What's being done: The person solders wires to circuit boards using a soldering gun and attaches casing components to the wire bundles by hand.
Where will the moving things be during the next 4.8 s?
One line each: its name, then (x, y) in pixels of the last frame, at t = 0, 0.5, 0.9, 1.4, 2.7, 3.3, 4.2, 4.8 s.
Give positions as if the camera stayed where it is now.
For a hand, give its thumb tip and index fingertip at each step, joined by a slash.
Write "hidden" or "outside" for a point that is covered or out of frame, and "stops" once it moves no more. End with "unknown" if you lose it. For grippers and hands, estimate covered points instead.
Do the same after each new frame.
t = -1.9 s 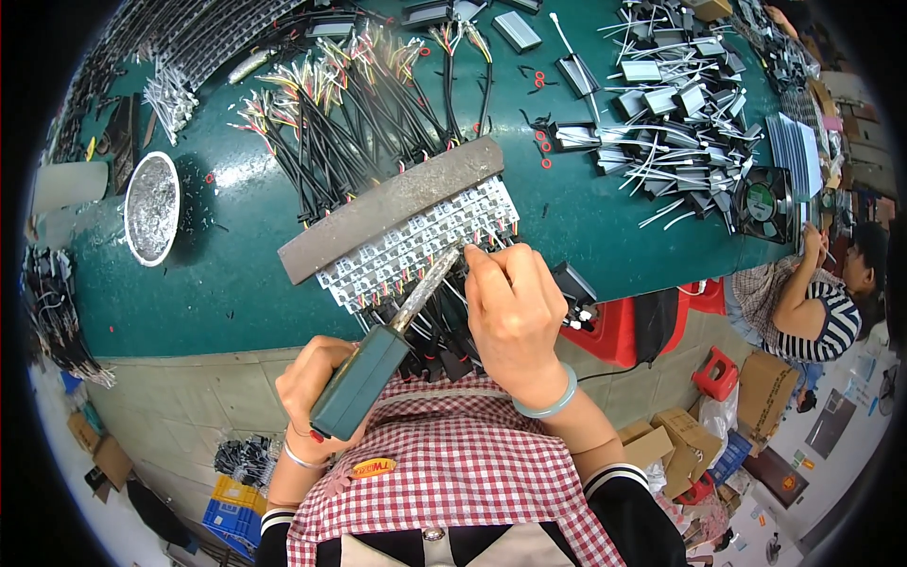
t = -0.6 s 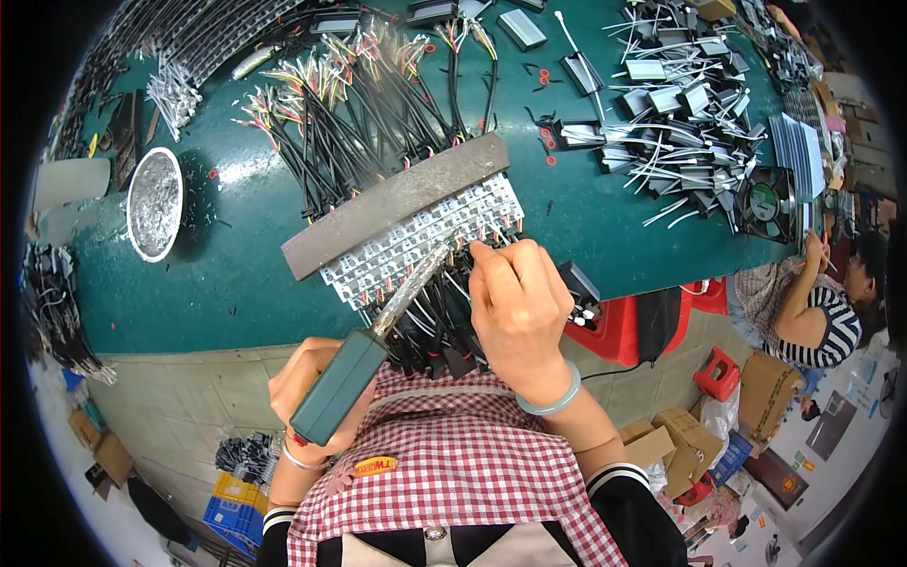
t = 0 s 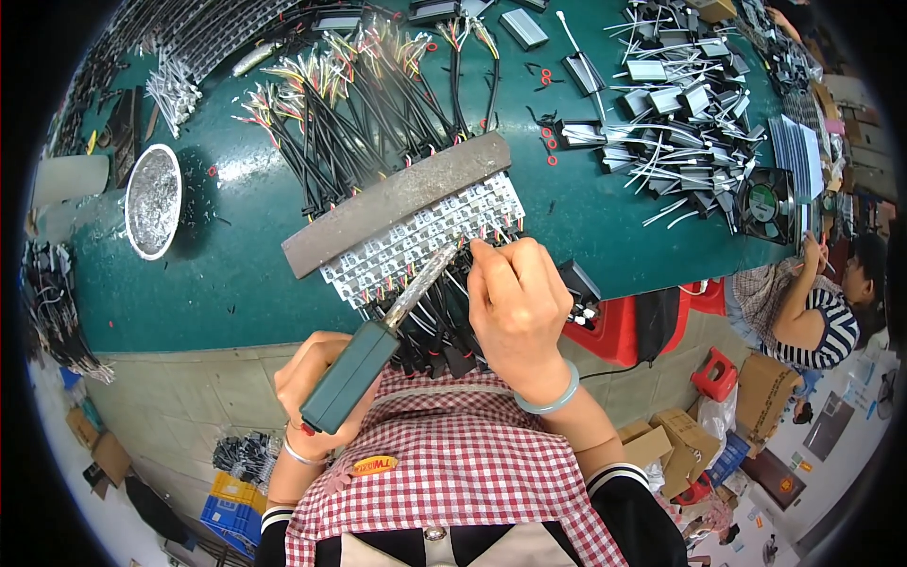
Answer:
dark green soldering gun: (366, 357) (370, 356) (349, 365) (335, 353) (334, 364) (344, 366) (350, 370) (353, 364)
left hand: (373, 372)/(358, 348) (374, 371)/(357, 352) (366, 376)/(350, 358) (353, 369)/(339, 346) (351, 374)/(339, 353) (355, 377)/(342, 358) stops
right hand: (485, 258)/(482, 245) (484, 259)/(480, 247) (485, 259)/(480, 245) (522, 289)/(524, 270) (484, 283)/(467, 260) (464, 275)/(456, 259) stops

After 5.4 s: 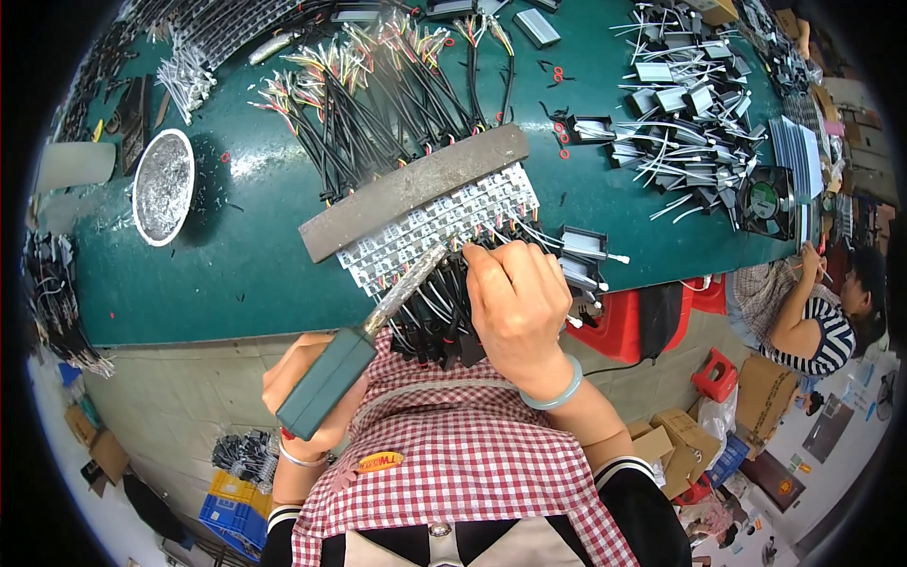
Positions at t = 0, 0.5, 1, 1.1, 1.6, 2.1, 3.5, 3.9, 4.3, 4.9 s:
dark green soldering gun: (343, 363) (360, 353) (82, 423) (99, 388) (325, 356) (354, 350) (137, 349) (340, 362) (362, 356) (351, 363)
left hand: (357, 374)/(345, 351) (366, 367)/(352, 349) (117, 413)/(95, 379) (132, 391)/(107, 362) (348, 381)/(329, 349) (365, 371)/(350, 348) (180, 353)/(155, 332) (347, 372)/(335, 344) (363, 366)/(354, 346) (358, 367)/(346, 350)
right hand: (480, 264)/(472, 248) (478, 265)/(471, 248) (477, 263)/(474, 249) (476, 263)/(472, 248) (475, 260)/(477, 247) (476, 254)/(478, 256) (481, 258)/(482, 250) (484, 247)/(489, 247) stops

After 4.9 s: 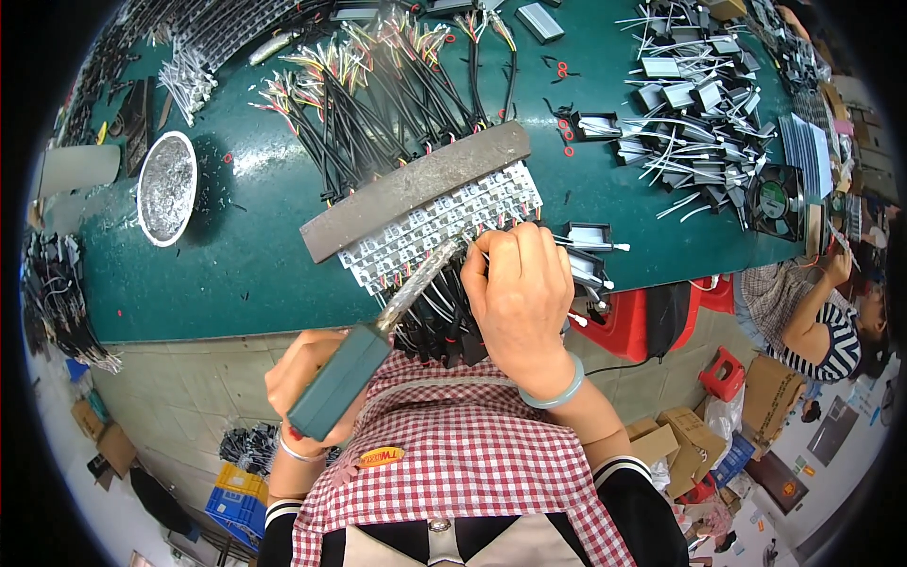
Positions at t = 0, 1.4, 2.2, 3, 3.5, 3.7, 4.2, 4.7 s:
dark green soldering gun: (354, 360) hidden (365, 351) (373, 351) (376, 351) (352, 361) (129, 352) (256, 365)

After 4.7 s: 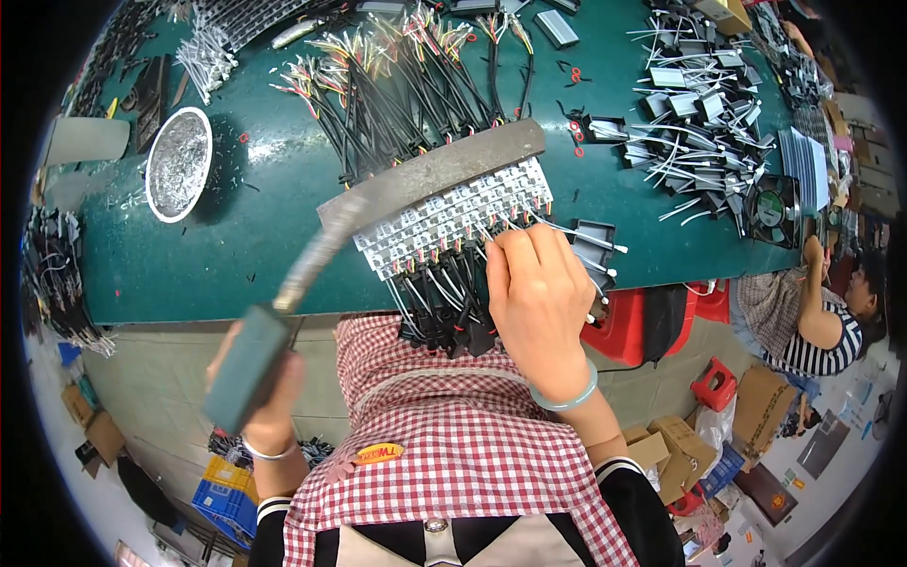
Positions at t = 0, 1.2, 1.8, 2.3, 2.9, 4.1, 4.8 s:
dark green soldering gun: (258, 347) (384, 337) (367, 338) (372, 334) (113, 320) (132, 343) (271, 219)
black open casing with white wire: (607, 129) (607, 129) (607, 129) (607, 129) (607, 129) (597, 140) (464, 235)
left hand: (283, 349)/(264, 326) (371, 358)/(363, 333) (366, 354)/(353, 332) (367, 350)/(355, 331) (143, 323)/(130, 310) (161, 336)/(144, 323) (343, 285)/(291, 209)
right hand: (498, 245)/(508, 257) (491, 247)/(496, 253) (491, 246)/(497, 253) (490, 245)/(496, 253) (494, 251)/(499, 248) (605, 136)/(609, 134) (517, 207)/(525, 192)

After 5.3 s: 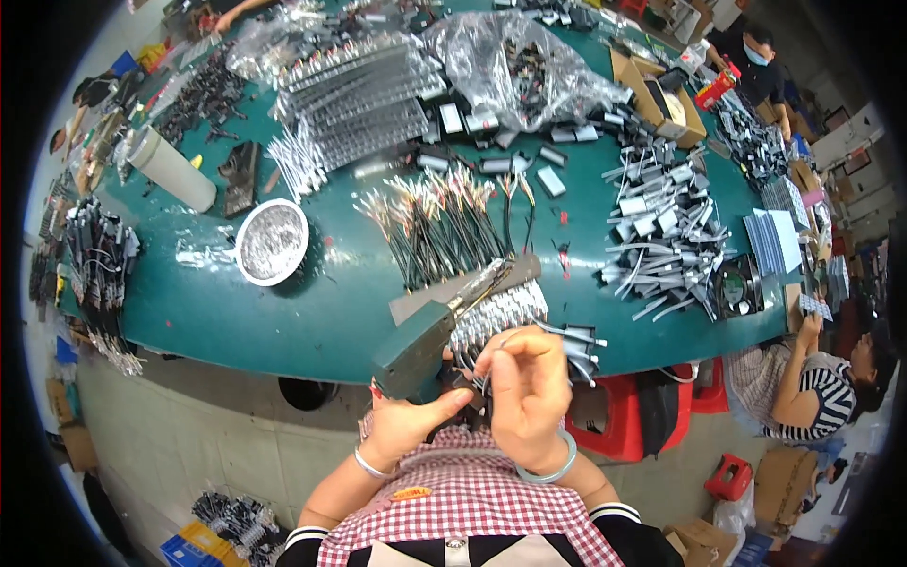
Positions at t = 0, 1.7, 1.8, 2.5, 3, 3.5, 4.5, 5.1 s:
dark green soldering gun: (422, 340) (402, 407) stops
left hand: (464, 392)/(441, 348) (394, 420)/(386, 405) stops

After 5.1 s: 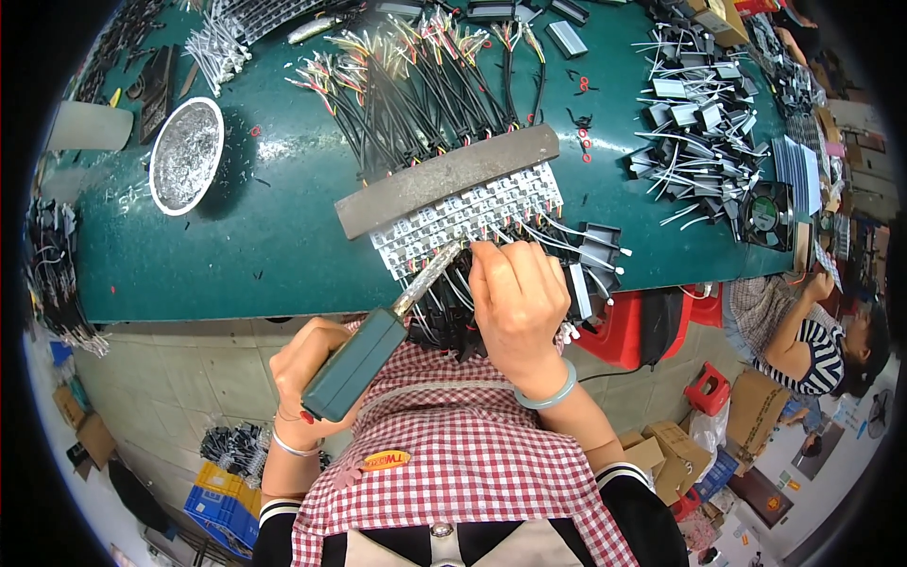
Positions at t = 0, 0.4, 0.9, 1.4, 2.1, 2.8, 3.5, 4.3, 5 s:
dark green soldering gun: (370, 344) (355, 352) (374, 344) (356, 354) (112, 427) (163, 334) (165, 354) (300, 340) (310, 326)
left hand: (366, 360)/(351, 345) (359, 361)/(345, 346) (367, 361)/(358, 339) (359, 366)/(344, 345) (139, 377)/(118, 372) (190, 333)/(174, 322) (195, 340)/(175, 326) (323, 356)/(301, 340) (357, 370)/(329, 318)
right hand: (482, 258)/(480, 245) (483, 258)/(481, 245) (481, 259)/(479, 246) (478, 259)/(477, 247) (486, 334)/(482, 306) (501, 322)/(498, 286) (664, 183)/(669, 167) (477, 280)/(456, 256) (476, 271)/(464, 264)

